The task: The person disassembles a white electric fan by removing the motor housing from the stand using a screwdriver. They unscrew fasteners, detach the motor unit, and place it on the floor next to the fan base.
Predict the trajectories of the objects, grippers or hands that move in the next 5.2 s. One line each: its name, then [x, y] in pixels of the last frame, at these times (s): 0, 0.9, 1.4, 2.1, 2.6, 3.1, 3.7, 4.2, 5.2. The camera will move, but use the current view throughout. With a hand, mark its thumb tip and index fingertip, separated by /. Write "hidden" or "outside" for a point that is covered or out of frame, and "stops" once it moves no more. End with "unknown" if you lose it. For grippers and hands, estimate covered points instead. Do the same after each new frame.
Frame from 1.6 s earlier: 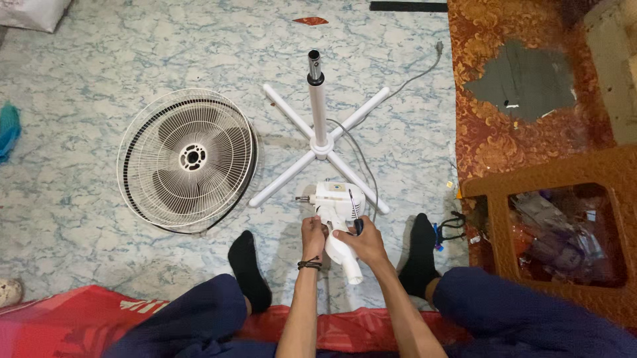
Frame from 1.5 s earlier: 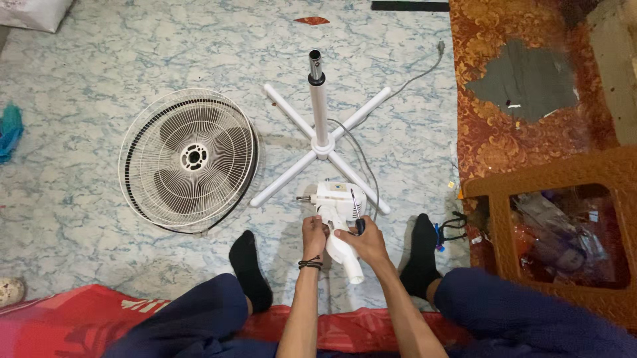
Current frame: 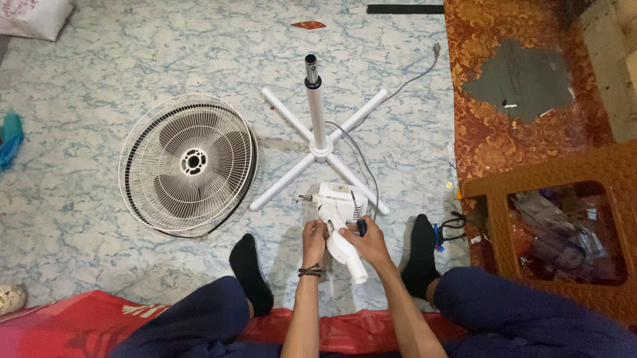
black-handled screwdriver: [360, 224] [346, 244] [353, 246] [360, 209] [360, 177] [369, 164] outside outside outside
small metal nut: hidden hidden hidden hidden hidden hidden [557, 114] [618, 130] outside
left hand: [320, 219]/[324, 225] [312, 234]/[315, 237] [318, 237]/[322, 239] [314, 194]/[313, 195] [324, 181]/[324, 174] [347, 164]/[347, 154] [577, 112]/[582, 96] outside outside
right hand: [342, 230]/[353, 226] [326, 259]/[342, 244] [335, 263]/[351, 249] [350, 207]/[355, 213] [350, 178]/[356, 184] [359, 163]/[361, 169] outside/[636, 100] outside outside

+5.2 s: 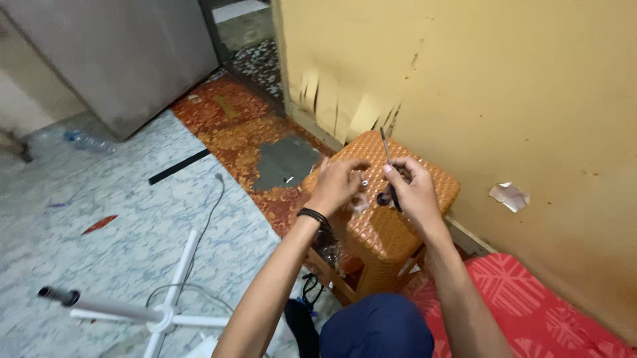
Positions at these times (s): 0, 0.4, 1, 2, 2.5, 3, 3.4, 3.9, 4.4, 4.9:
black-handled screwdriver: [390, 174] [285, 204] [219, 312] [217, 311] [205, 288] [224, 219] [343, 171] [368, 155] [361, 161] [362, 161]
silver bolt: hidden [265, 199] [154, 353] [165, 323] [171, 307] hidden hidden hidden hidden hidden
left hand: [362, 175]/[369, 164] [253, 221]/[258, 207] [163, 345]/[163, 337] [187, 350]/[188, 344] [166, 313]/[165, 309] [212, 233]/[218, 226] [325, 182]/[322, 174] [324, 184]/[321, 175] stops
right hand: [386, 169]/[385, 169] [277, 191]/[276, 196] [205, 307]/[210, 310] [208, 312]/[212, 317] [196, 290]/[201, 294] [211, 226]/[214, 225] [329, 179]/[328, 177] [361, 164]/[361, 160] [355, 169]/[356, 161] [354, 171]/[355, 164]

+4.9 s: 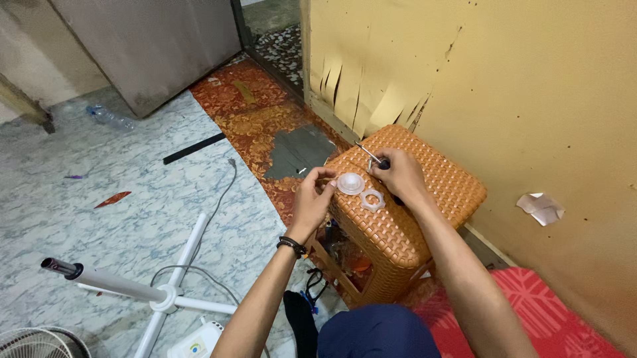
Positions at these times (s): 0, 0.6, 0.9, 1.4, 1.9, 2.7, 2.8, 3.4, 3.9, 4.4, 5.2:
white fan motor unit: [197, 342] [197, 342] [197, 342] [197, 342] [197, 342] outside outside outside outside outside outside
black-handled screwdriver: [379, 161] [386, 155] [333, 172] [179, 290] [249, 345] outside outside outside outside outside outside
left hand: [335, 182]/[334, 174] [326, 185]/[324, 176] [272, 214]/[273, 205] [111, 344]/[109, 338] outside outside outside outside outside outside outside
right hand: [370, 171]/[372, 164] [375, 162]/[380, 158] [317, 164]/[316, 155] [162, 289]/[169, 275] [242, 334]/[243, 339] outside outside outside outside outside/[188, 357] outside

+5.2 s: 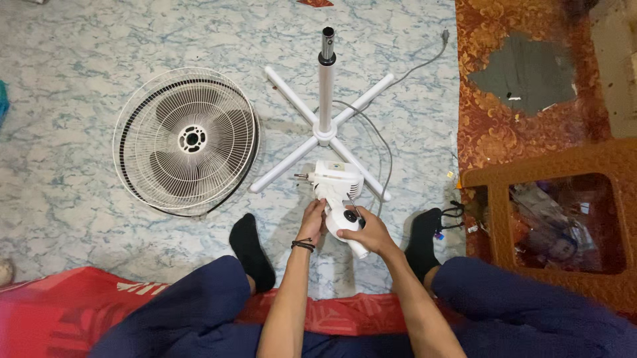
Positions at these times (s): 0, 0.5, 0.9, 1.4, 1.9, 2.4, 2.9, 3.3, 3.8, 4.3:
white fan motor unit: [337, 197] [338, 197] [338, 197] [339, 196] [340, 198] [339, 197] [341, 198] [339, 196] [337, 186] [336, 184]
black-handled screwdriver: [359, 218] [359, 219] [360, 218] [363, 219] [364, 220] [362, 217] [364, 217] [370, 229] [382, 222] [376, 222]
left hand: [324, 200]/[329, 202] [324, 199]/[329, 204] [324, 198]/[329, 202] [326, 198]/[332, 201] [326, 196]/[335, 197] [326, 193]/[334, 197] [333, 200]/[347, 202] [333, 195]/[345, 197] [328, 183]/[345, 186] [327, 179]/[348, 184]
right hand: [339, 234]/[347, 209] [338, 233]/[348, 209] [339, 234]/[348, 210] [342, 234]/[349, 210] [343, 232]/[350, 210] [340, 231]/[351, 211] [339, 229]/[353, 212] [363, 213]/[364, 208] [374, 219]/[370, 201] [366, 220]/[363, 205]

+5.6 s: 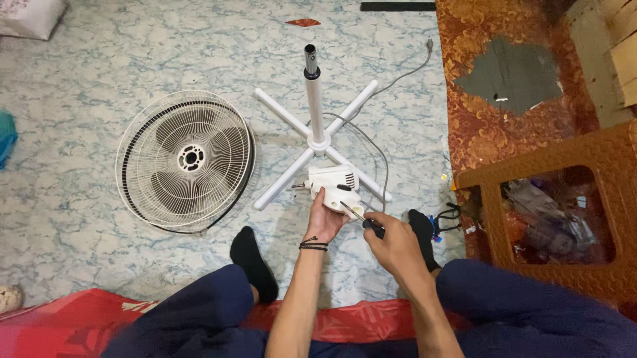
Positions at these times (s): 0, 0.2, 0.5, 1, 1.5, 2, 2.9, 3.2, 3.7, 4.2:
white fan motor unit: [334, 189] [334, 189] [334, 189] [333, 187] [333, 184] [333, 184] [322, 176] stops
black-handled screwdriver: [367, 223] [366, 229] [359, 227] [345, 219] [349, 215] [348, 207] [334, 187] [329, 183] [318, 179] [322, 174]
left hand: [321, 188]/[340, 184] [322, 188]/[341, 186] [322, 189]/[342, 186] [322, 189]/[340, 185] [320, 186]/[341, 184] [321, 197]/[330, 187] [342, 193]/[311, 172] [345, 196]/[313, 171] stops
right hand: [366, 229]/[367, 215] [363, 234]/[366, 219] [355, 230]/[360, 219] [343, 226]/[349, 217] [342, 222]/[347, 209] [346, 214]/[351, 196] [334, 196]/[331, 179] [332, 194]/[325, 180] [328, 191]/[319, 181] [321, 184]/[318, 169]

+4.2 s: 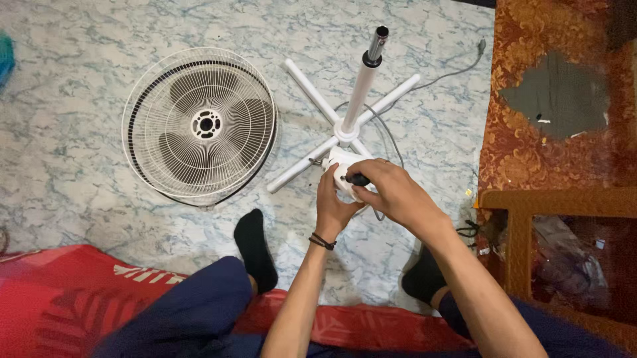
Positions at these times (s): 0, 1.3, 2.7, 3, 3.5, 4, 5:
white fan motor unit: [343, 169] [347, 164] [344, 165] [346, 167] [353, 168] [356, 172] [361, 172]
black-handled screwdriver: [356, 179] [350, 177] [348, 179] [356, 180] [373, 179] [386, 181] [389, 184]
left hand: [368, 199]/[337, 162] [360, 188]/[340, 162] [365, 193]/[341, 164] [374, 195]/[340, 162] [364, 194]/[353, 157] [372, 193]/[357, 161] [378, 195]/[360, 164]
right hand: [353, 189]/[351, 172] [352, 195]/[351, 186] [349, 189]/[359, 182] [356, 191]/[368, 185] [375, 190]/[384, 182] [385, 191]/[393, 174] [389, 182]/[398, 178]

